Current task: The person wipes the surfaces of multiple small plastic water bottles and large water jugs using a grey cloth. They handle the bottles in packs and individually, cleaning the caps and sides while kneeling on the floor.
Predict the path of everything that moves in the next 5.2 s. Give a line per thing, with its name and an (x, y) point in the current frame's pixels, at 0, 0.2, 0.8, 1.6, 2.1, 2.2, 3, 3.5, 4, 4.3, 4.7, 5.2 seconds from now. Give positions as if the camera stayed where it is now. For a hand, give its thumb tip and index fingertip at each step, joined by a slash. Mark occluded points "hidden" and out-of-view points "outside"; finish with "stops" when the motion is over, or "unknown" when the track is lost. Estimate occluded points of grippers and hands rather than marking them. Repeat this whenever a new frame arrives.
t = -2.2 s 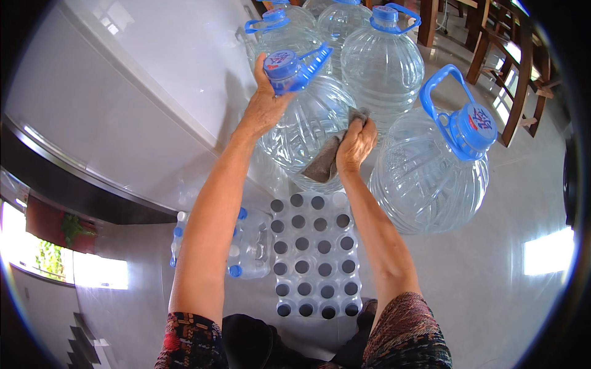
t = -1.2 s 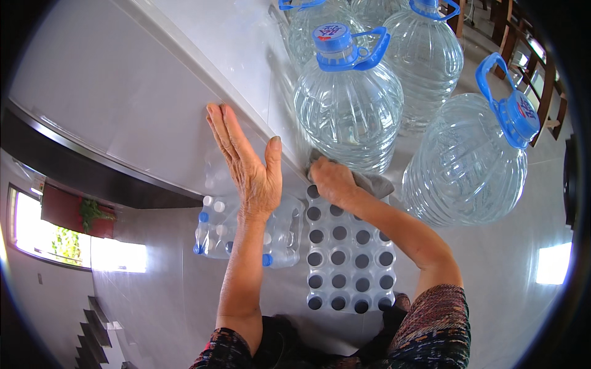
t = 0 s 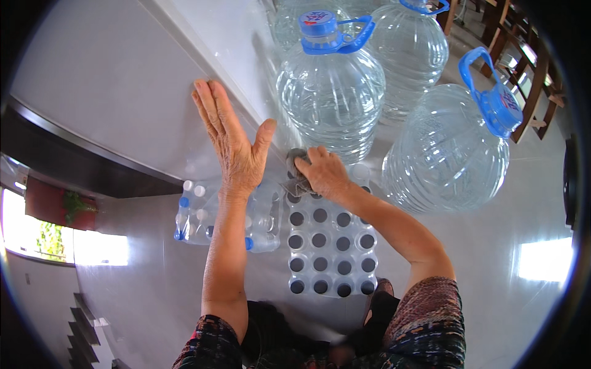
grey cloth: (298, 169) (319, 174) (435, 108) (464, 138) (502, 147) (498, 141) (445, 173) (488, 158) (478, 105) (459, 150) (439, 184) (466, 195)
large clear water jug with blue cap: (448, 148) (448, 148) (448, 148) (448, 148) (444, 142) (441, 145) (435, 139) (437, 135) (434, 145) (430, 147) (440, 138) (441, 136)
left hand: (279, 121)/(213, 83) (276, 119)/(213, 85) (281, 120)/(261, 95) (351, 142)/(353, 132) (450, 149)/(434, 106) (474, 147)/(451, 97) (464, 132)/(442, 89) (475, 133)/(451, 85) (472, 155)/(439, 103) (466, 149)/(438, 102) (473, 128)/(456, 90) (486, 138)/(461, 87)
right hand: (309, 170)/(308, 161) (334, 175)/(336, 173) (428, 143)/(427, 129) (468, 180)/(475, 153) (501, 166)/(505, 150) (497, 155)/(500, 140) (447, 173)/(435, 171) (475, 186)/(477, 168) (488, 113)/(471, 101) (452, 129)/(436, 125) (440, 188)/(432, 189) (442, 206)/(469, 192)

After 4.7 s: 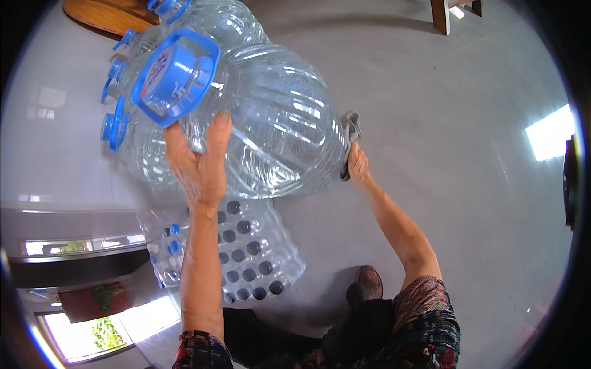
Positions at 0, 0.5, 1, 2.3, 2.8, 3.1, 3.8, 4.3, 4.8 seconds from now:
grey cloth: (349, 138) (318, 165) (254, 56) hidden hidden hidden (319, 188) (299, 197) (290, 206)
large clear water jug with blue cap: (263, 118) (243, 137) (241, 153) (269, 129) (262, 138) (256, 138) (256, 150) (251, 154) (256, 132)
left hand: (216, 115)/(185, 93) (235, 112)/(184, 86) (239, 118)/(190, 92) (263, 88)/(234, 68) (244, 85)/(202, 65) (248, 93)/(220, 69) (231, 97)/(200, 54) (214, 111)/(193, 56) (208, 118)/(186, 75)
right hand: (349, 143)/(345, 146) (291, 194)/(322, 158) (259, 74)/(265, 58) (245, 187)/(229, 166) (277, 172)/(261, 161) (320, 195)/(310, 187) (327, 192)/(309, 187) (317, 190)/(327, 166) (306, 186)/(301, 179)

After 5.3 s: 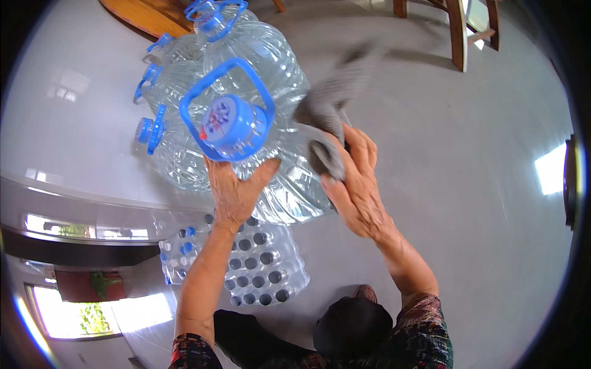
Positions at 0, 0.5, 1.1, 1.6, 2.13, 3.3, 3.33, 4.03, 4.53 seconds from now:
grey cloth: (328, 111) (255, 99) (218, 117) (229, 121) (280, 118) (240, 85) (238, 87) (247, 80) (291, 69)
large clear water jug with blue cap: (272, 161) (280, 161) (268, 166) (266, 177) (265, 181) (261, 180) stops
left hand: (273, 164)/(239, 133) (292, 180)/(239, 136) (301, 156)/(254, 126) (312, 157)/(256, 127) (315, 159)/(249, 127) (251, 141)/(251, 129) (253, 142)/(254, 130) (253, 134)/(253, 128) (253, 134)/(256, 135)
right hand: (328, 174)/(327, 136) (265, 96)/(264, 99) (239, 138)/(225, 113) (245, 139)/(244, 130) (272, 141)/(278, 101) (241, 100)/(229, 85) (244, 104)/(231, 88) (242, 83)/(228, 66) (292, 72)/(282, 51)

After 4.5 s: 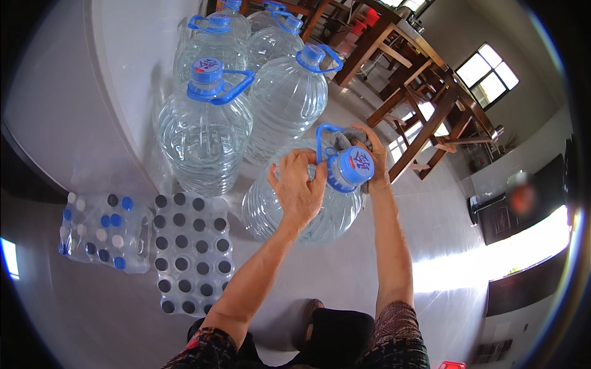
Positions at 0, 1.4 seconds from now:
grey cloth: (351, 140) (337, 218)
left hand: (326, 166)/(319, 165) (329, 190)/(299, 147)
right hand: (352, 144)/(353, 126) (354, 180)/(348, 178)

